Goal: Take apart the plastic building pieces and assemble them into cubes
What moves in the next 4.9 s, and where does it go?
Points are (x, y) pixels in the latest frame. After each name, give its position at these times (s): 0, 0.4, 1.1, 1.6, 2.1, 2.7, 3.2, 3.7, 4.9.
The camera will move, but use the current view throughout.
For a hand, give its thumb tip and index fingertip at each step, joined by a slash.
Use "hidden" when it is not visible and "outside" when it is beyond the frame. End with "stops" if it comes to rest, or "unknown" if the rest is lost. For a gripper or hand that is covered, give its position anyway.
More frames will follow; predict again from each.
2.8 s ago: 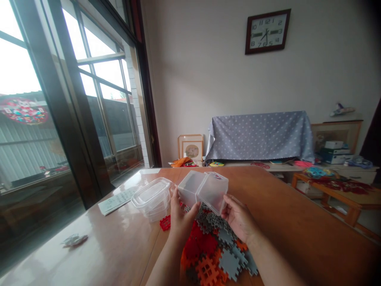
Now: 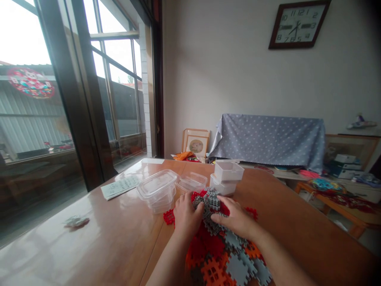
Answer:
left hand: (202, 203)/(195, 193) (206, 213)/(203, 200) (197, 202)/(195, 209) (189, 208)/(189, 207) (193, 211)/(191, 210) (189, 206)/(189, 205) (194, 208)/(193, 207) (195, 205)/(196, 204) (204, 205)/(202, 202)

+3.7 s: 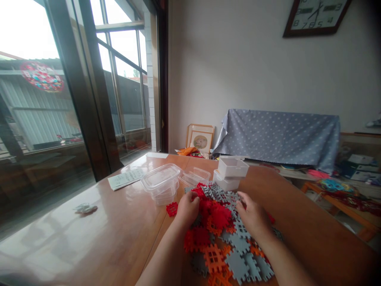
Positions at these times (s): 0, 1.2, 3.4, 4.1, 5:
left hand: (197, 199)/(199, 198) (206, 199)/(204, 196) (203, 193)/(195, 183) (205, 207)/(211, 190) (219, 201)/(219, 188)
right hand: (239, 202)/(237, 193) (230, 213)/(228, 190) (232, 207)/(232, 194) (230, 207)/(232, 195) (236, 205)/(233, 191)

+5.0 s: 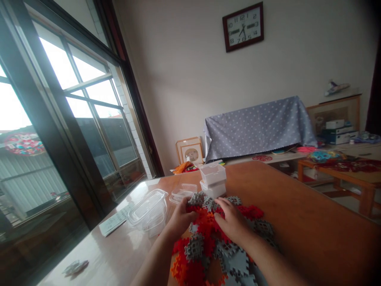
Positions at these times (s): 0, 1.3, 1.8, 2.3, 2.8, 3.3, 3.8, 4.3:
bunch of red, grey and orange building pieces: (208, 232) (213, 233) (215, 229) (213, 229) (212, 230) (212, 228) (211, 230) (210, 239)
left hand: (198, 216)/(198, 202) (190, 212)/(192, 206) (195, 202)/(196, 201) unknown
right hand: (218, 213)/(214, 200) (226, 203)/(223, 200) (227, 199)/(224, 198) (227, 200)/(224, 200) (212, 218)/(215, 200) (210, 241)/(210, 211) (209, 240)/(210, 211) (213, 230)/(211, 210)

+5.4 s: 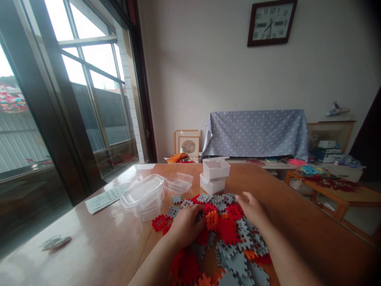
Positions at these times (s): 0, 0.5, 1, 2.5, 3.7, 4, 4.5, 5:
bunch of red, grey and orange building pieces: (219, 234) (214, 233) (214, 234) (211, 233) (211, 230) (211, 231) (208, 231) (209, 237)
orange lattice building piece: (211, 220) (204, 254) stops
left hand: (204, 220)/(207, 213) (190, 206)/(193, 198) (205, 220)/(194, 205) (203, 210)/(196, 198) (205, 218)/(200, 204) (206, 218)/(199, 202) (207, 224)/(190, 196) (193, 223)/(189, 197)
right hand: (237, 195)/(241, 193) (231, 198)/(233, 195) (228, 202)/(230, 200) (235, 187)/(237, 181) (212, 195)/(214, 198) (211, 198)/(212, 197) (201, 192)/(201, 189) (221, 192)/(221, 191)

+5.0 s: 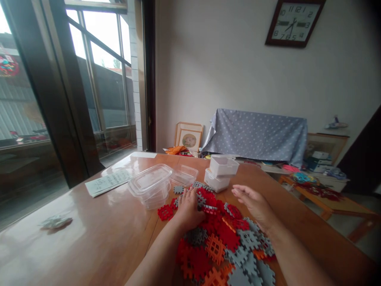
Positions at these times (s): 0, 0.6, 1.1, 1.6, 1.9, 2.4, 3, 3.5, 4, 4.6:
bunch of red, grey and orange building pieces: (217, 230) (220, 234) (214, 225) (209, 221) (209, 221) (216, 226) (216, 227) (214, 225) (213, 222) (211, 221)
solid grey building piece: hidden (240, 283) (228, 236) (223, 206) (217, 196) hidden hidden hidden hidden hidden
left hand: (202, 216)/(197, 190) (216, 225)/(206, 197) (210, 218)/(205, 198) (201, 199)/(200, 200) (198, 194)/(197, 188) (198, 196)/(193, 186) (204, 199)/(197, 194) (204, 200)/(198, 196) (203, 200)/(197, 197) (203, 202)/(198, 199)
right hand: (236, 189)/(232, 187) outside/(246, 233) (230, 241)/(230, 207) (223, 208)/(217, 193) (215, 197)/(212, 185) (250, 203)/(251, 195) (249, 277)/(243, 226) (243, 238)/(239, 218) (228, 244)/(229, 204) (224, 222)/(223, 204)

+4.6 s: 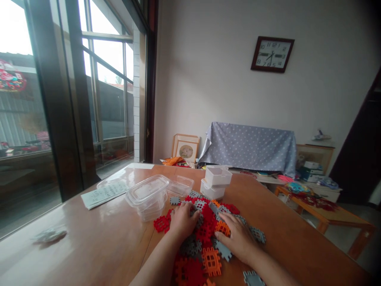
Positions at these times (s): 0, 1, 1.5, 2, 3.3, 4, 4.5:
orange building piece: (223, 229) (234, 214) (217, 200) (217, 233) stops
left hand: (199, 211)/(195, 210) (195, 211)/(194, 211) (192, 204)/(193, 210) unknown
right hand: (220, 232)/(219, 214) (229, 212)/(228, 206) (213, 199)/(213, 193) (206, 196)/(206, 192) (233, 251)/(231, 232) (238, 254)/(235, 234) (238, 250)/(240, 239)

